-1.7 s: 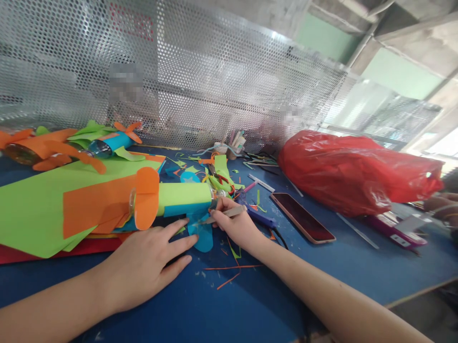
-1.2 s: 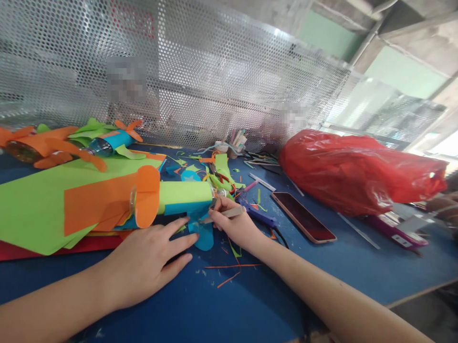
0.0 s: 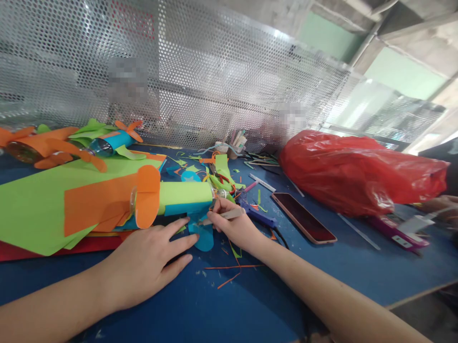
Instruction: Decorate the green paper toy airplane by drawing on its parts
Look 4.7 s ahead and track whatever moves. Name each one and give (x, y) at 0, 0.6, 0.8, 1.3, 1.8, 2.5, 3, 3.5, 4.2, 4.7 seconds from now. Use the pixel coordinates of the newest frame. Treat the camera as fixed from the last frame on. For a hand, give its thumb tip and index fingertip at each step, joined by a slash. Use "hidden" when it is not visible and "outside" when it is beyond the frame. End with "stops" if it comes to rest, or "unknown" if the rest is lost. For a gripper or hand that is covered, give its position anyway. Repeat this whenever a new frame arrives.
right hand: (205, 213)/(215, 217) (208, 211)/(218, 215) (208, 212)/(217, 216) (209, 213)/(218, 217) (208, 212)/(218, 216) (209, 212)/(218, 216) (209, 212)/(218, 216) (211, 203)/(221, 212) (208, 211)/(219, 215) (209, 212)/(219, 216)

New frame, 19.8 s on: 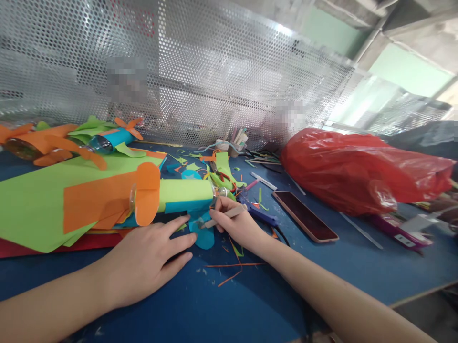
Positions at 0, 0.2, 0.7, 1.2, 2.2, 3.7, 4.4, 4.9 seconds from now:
right hand: (207, 211)/(219, 218) (207, 211)/(219, 217) (207, 210)/(219, 217) (208, 209)/(220, 216) (215, 204)/(225, 212) stops

